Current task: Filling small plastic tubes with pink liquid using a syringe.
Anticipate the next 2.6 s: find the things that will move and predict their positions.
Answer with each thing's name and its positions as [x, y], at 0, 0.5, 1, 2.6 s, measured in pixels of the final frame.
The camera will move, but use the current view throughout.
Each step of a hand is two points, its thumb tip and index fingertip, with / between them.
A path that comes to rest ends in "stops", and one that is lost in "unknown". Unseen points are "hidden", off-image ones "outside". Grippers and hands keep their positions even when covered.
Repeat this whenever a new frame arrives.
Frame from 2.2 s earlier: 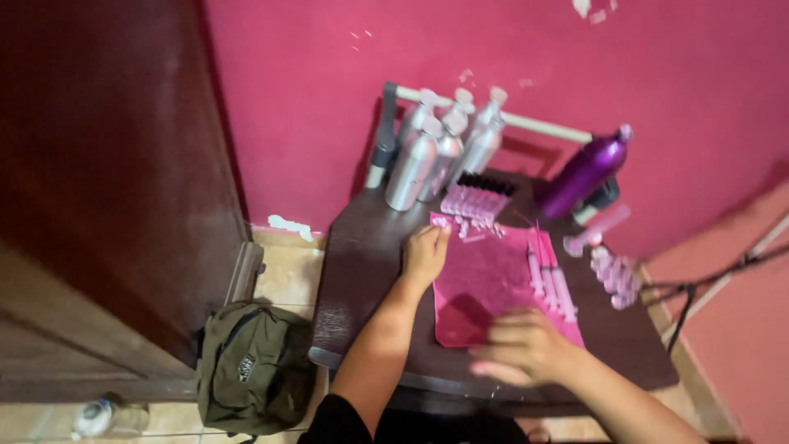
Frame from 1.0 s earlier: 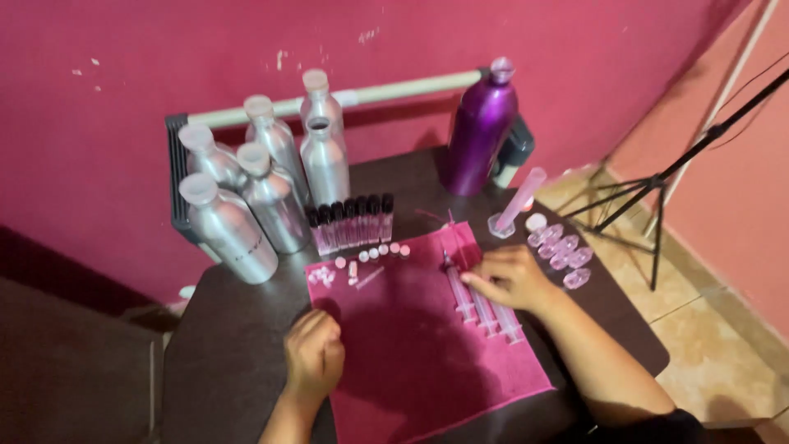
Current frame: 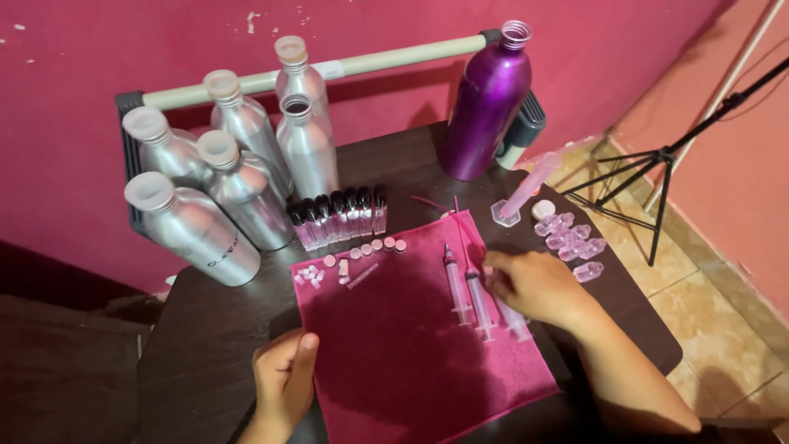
translucent plastic graduated cylinder: [526, 190] [526, 190] [531, 191] [300, 276]
left hand: [312, 336]/[297, 371] [336, 341]/[307, 373] [351, 361]/[318, 388] [301, 313]/[285, 293]
right hand: [495, 278]/[491, 272] [507, 260]/[492, 250] [520, 215]/[526, 186] [447, 342]/[436, 348]

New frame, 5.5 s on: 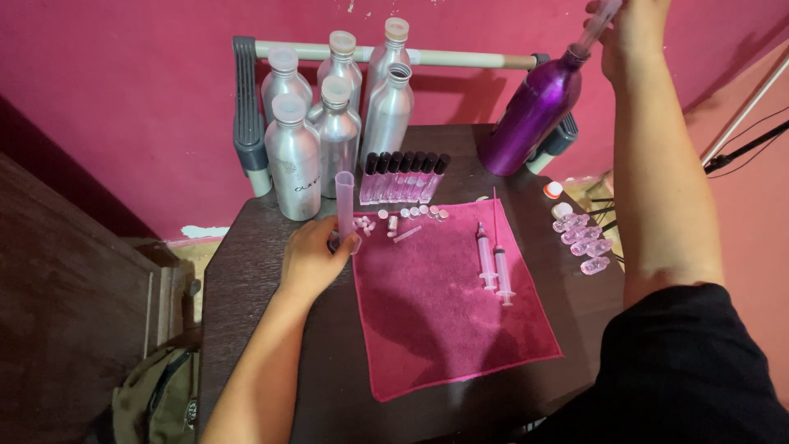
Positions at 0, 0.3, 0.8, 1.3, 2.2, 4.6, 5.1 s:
translucent plastic graduated cylinder: [345, 211] [346, 211] [346, 214] [347, 212] [346, 215] [417, 253] [426, 261]
large syringe with pink tubing: [599, 22] [596, 20] [593, 23] [588, 24] [600, 27] hidden [659, 183]
left hand: [355, 241]/[342, 234] [355, 236]/[343, 237] [356, 237]/[344, 235] [356, 237]/[343, 235] [355, 241]/[341, 239] [396, 281]/[396, 259] [403, 278]/[402, 254]
right hand: outside outside outside/[605, 4] outside/[600, 4] [619, 0]/outside unknown

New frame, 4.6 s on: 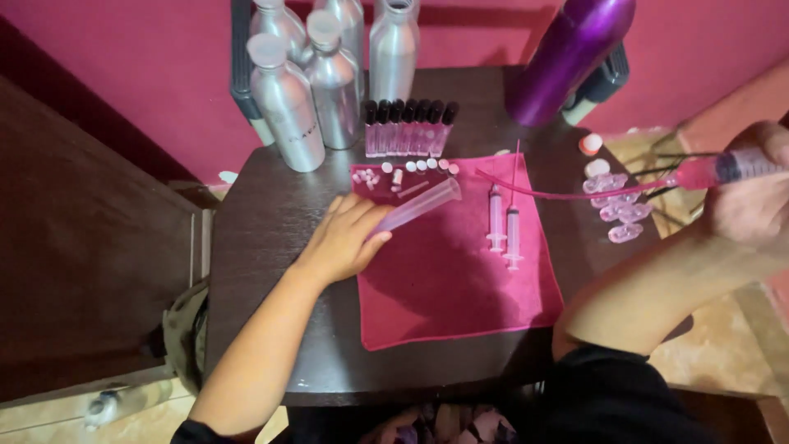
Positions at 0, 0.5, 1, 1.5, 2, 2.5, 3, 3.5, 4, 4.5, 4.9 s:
translucent plastic graduated cylinder: [413, 210] [421, 218] [417, 218] [441, 222] [439, 231] [430, 226] stops
large syringe with pink tubing: hidden [699, 140] [642, 138] [560, 134] [526, 143] [544, 151] [562, 159] [536, 165] [588, 164] [603, 164] [595, 169]
left hand: [389, 237]/[392, 215] [395, 235]/[397, 210] [389, 233]/[394, 209] [411, 246]/[426, 230] [413, 271]/[435, 234] [402, 256]/[428, 226] [399, 252]/[425, 228] [405, 260]/[420, 226] [403, 257]/[418, 227] [402, 257]/[418, 230] [401, 256]/[416, 233]

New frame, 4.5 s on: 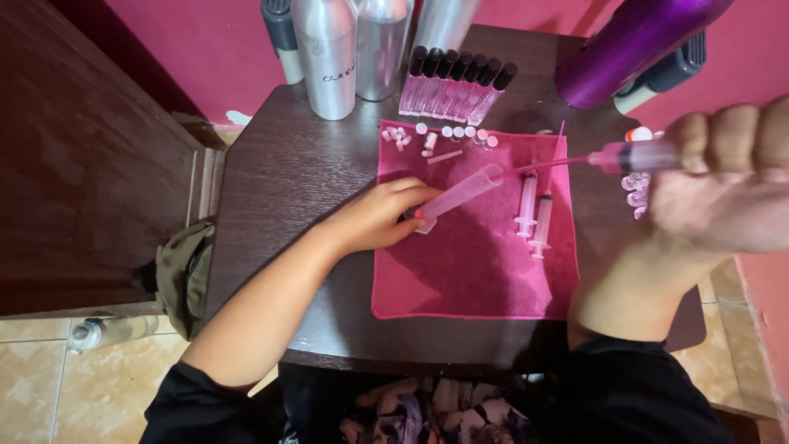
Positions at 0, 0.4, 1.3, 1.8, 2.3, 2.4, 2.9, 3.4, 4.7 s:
translucent plastic graduated cylinder: [459, 196] [458, 197] [452, 198] [459, 203] [457, 206] [457, 206] [459, 201] [464, 203] [459, 246]
large syringe with pink tubing: [684, 155] [677, 160] [570, 128] [598, 146] [608, 152] [609, 153] [625, 144] [620, 154] [554, 175]
left hand: [425, 226]/[446, 200] [424, 224]/[444, 203] [421, 226]/[439, 205] [423, 224]/[442, 206] [423, 225]/[446, 205] [423, 226]/[445, 205] [425, 227]/[444, 201] [426, 228]/[445, 200] [646, 100]/[569, 149]
right hand: outside/[774, 182] outside/[774, 175] [634, 105]/[600, 102] [671, 132]/[617, 115] [710, 137]/[665, 84] [715, 134]/[677, 69] outside/[634, 157] [760, 120]/[687, 98] [506, 163]/[507, 137]

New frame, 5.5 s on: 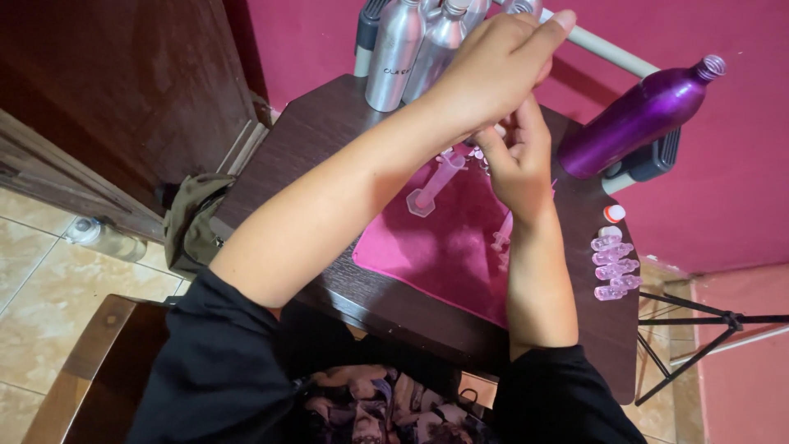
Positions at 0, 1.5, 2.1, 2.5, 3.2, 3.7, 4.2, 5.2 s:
translucent plastic graduated cylinder: [436, 181] [436, 181] [436, 181] [436, 181] [436, 181] [436, 181] [436, 181] [525, 165]
large syringe with pink tubing: [509, 105] [504, 104] [540, 107] [749, 156] [529, 231] [519, 229] stops
small clear glass bottle: [610, 292] [610, 292] [610, 292] [610, 292] [610, 292] [606, 291] [473, 233] [449, 161]
left hand: [572, 13]/[528, 77] [523, 67]/[505, 71] [477, 101]/[479, 55] [428, 201]/[445, 144] [443, 212]/[452, 155] [402, 197]/[415, 135] [452, 244]/[447, 216] [446, 164]/[452, 143]
right hand: [478, 122]/[487, 102] [484, 126]/[488, 94] [521, 116]/[541, 97] outside [538, 254]/[527, 241] [590, 284]/[613, 296] [456, 241]/[478, 221] [518, 171]/[522, 145]

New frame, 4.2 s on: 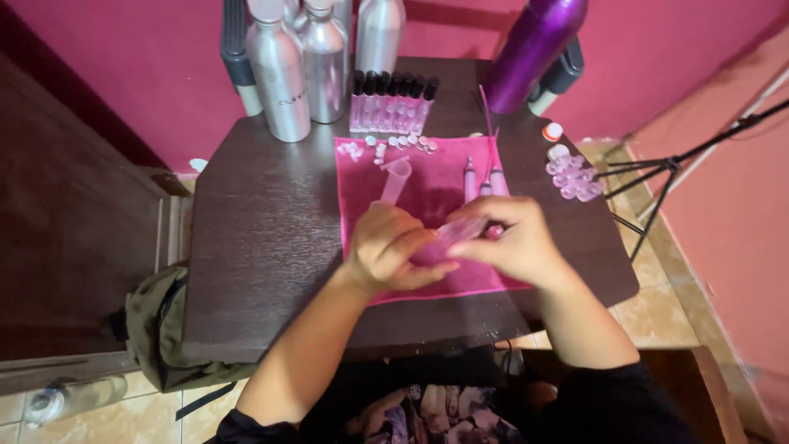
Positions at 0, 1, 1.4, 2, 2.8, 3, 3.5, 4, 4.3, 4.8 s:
translucent plastic graduated cylinder: [393, 187] [470, 135] [456, 145] [456, 145] [458, 143] stops
small clear glass bottle: [459, 231] [396, 162] stops
left hand: [449, 259]/[432, 234] [398, 173]/[394, 150] [403, 176]/[401, 151] [405, 176]/[404, 155] [405, 175]/[404, 158] stops
right hand: [449, 249]/[458, 219] [470, 149]/[462, 122] [458, 157]/[447, 136] [457, 156]/[444, 138] [461, 155]/[446, 136] [462, 154]/[447, 136] [463, 156]/[447, 137] stops

